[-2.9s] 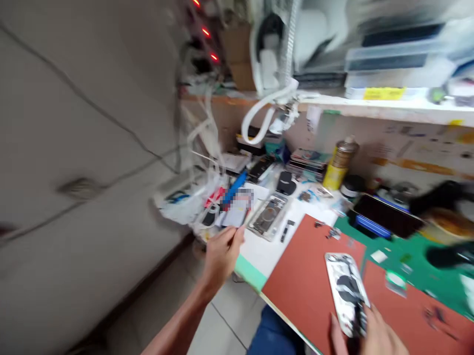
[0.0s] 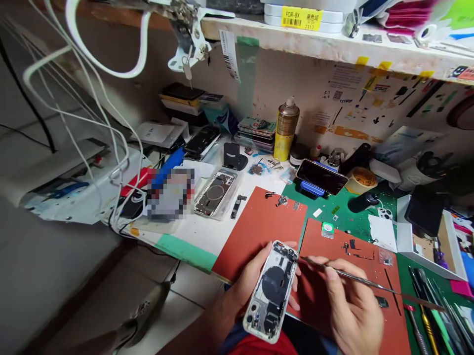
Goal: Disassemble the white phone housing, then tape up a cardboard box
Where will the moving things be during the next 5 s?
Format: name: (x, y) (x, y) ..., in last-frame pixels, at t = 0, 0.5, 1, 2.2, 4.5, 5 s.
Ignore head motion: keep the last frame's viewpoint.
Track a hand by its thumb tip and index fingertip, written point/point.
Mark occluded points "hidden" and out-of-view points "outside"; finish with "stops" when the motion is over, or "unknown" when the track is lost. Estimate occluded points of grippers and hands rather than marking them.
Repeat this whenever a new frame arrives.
white phone housing: (271, 291) (271, 294) (272, 293) (275, 295) (280, 282) (280, 282)
thin metal pry tool: (348, 276) (342, 271) (343, 271) (339, 283) (300, 300) (300, 297)
left hand: (272, 242)/(297, 246) (275, 246)/(302, 270) (275, 243)/(301, 247) (271, 245)/(294, 244) (283, 255)/(282, 244) (285, 251)/(283, 243)
right hand: (329, 276)/(328, 269) (311, 268)/(307, 257) (315, 269)/(310, 259) (309, 270)/(307, 258) (301, 310)/(297, 303) (302, 309)/(298, 300)

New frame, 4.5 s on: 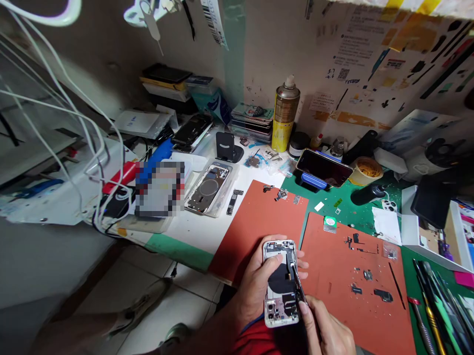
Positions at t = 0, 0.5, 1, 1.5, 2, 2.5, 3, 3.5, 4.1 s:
white phone housing: (281, 283) (281, 282) (281, 283) (281, 282) (281, 281) (281, 280) (277, 307) stops
thin metal pry tool: (302, 299) (303, 295) (302, 295) (302, 295) (301, 292) (304, 294) (395, 316) (351, 278) (343, 281)
left hand: (284, 253)/(283, 242) (285, 250)/(284, 240) (287, 251)/(285, 241) (285, 250)/(284, 240) (285, 252)/(283, 242) (284, 249)/(283, 240) (290, 268)/(294, 259) (294, 270)/(300, 270) (294, 269)/(301, 277)
right hand: (303, 309)/(299, 302) (304, 308)/(300, 298) (305, 309)/(300, 298) (306, 304)/(303, 297) (304, 297)/(304, 296) (308, 305)/(308, 297) (356, 311)/(357, 310) (317, 276)/(316, 269) (315, 275)/(312, 267)

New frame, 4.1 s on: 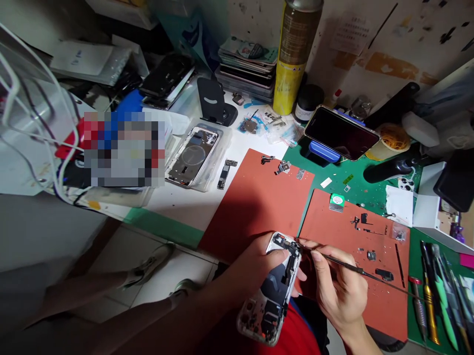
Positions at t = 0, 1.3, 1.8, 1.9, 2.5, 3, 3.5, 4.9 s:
thin metal pry tool: (350, 267) (349, 243) (354, 263) (353, 265) (349, 253) (348, 271) (353, 258) (350, 263)
right hand: (316, 258)/(315, 251) (315, 247)/(313, 244) (318, 256)/(314, 248) (317, 257)/(313, 250) (315, 251)/(313, 248) (317, 259)/(313, 253) (317, 254)/(315, 249) (317, 261)/(309, 253)

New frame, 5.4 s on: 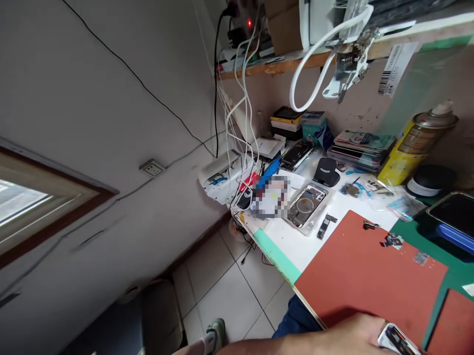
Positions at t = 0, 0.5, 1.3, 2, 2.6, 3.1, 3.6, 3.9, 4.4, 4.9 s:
white phone housing: (397, 343) outside outside outside outside outside outside outside outside outside
left hand: outside outside (423, 354)/outside outside outside outside outside/(414, 353) outside/(417, 354) outside (424, 354)/outside

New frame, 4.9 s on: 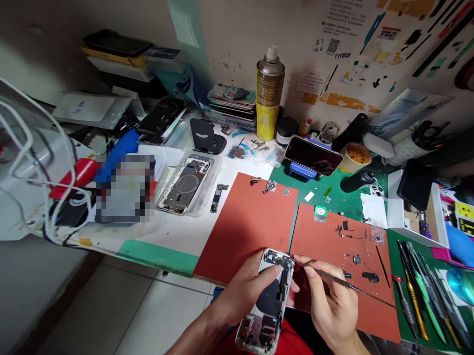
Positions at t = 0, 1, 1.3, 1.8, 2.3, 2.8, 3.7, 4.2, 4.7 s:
thin metal pry tool: (343, 283) (338, 278) (335, 279) (329, 282) (333, 256) (337, 275) (335, 276) (336, 271) (332, 291)
left hand: (284, 263)/(293, 269) (284, 264)/(286, 269) (284, 263)/(288, 271) (285, 264)/(285, 267) (284, 265)/(285, 269) (283, 263)/(286, 266) (283, 263)/(289, 267) (284, 263)/(287, 268) (284, 262)/(284, 265)
right hand: (310, 272)/(305, 266) (309, 271)/(302, 265) (308, 270)/(302, 265) (302, 270)/(296, 264) (306, 260)/(300, 259) (310, 269)/(304, 262) (309, 269)/(300, 263) (311, 268)/(305, 262) (303, 273)/(296, 266)

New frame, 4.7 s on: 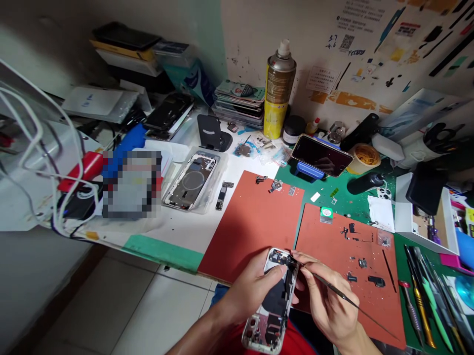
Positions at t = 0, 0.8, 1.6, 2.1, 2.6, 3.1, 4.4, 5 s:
thin metal pry tool: (341, 295) (337, 271) (310, 294) (320, 292) (319, 284) (320, 284) (348, 296) (343, 280)
left hand: (290, 263)/(290, 266) (290, 266)/(291, 265) (285, 264)/(292, 258) (283, 266)/(289, 254) stops
right hand: (309, 275)/(303, 268) (308, 268)/(302, 260) (295, 300)/(287, 299) (299, 292)/(289, 301) (299, 290)/(293, 312) (305, 289)/(297, 294) (311, 278)/(304, 270) (315, 274)/(307, 268)

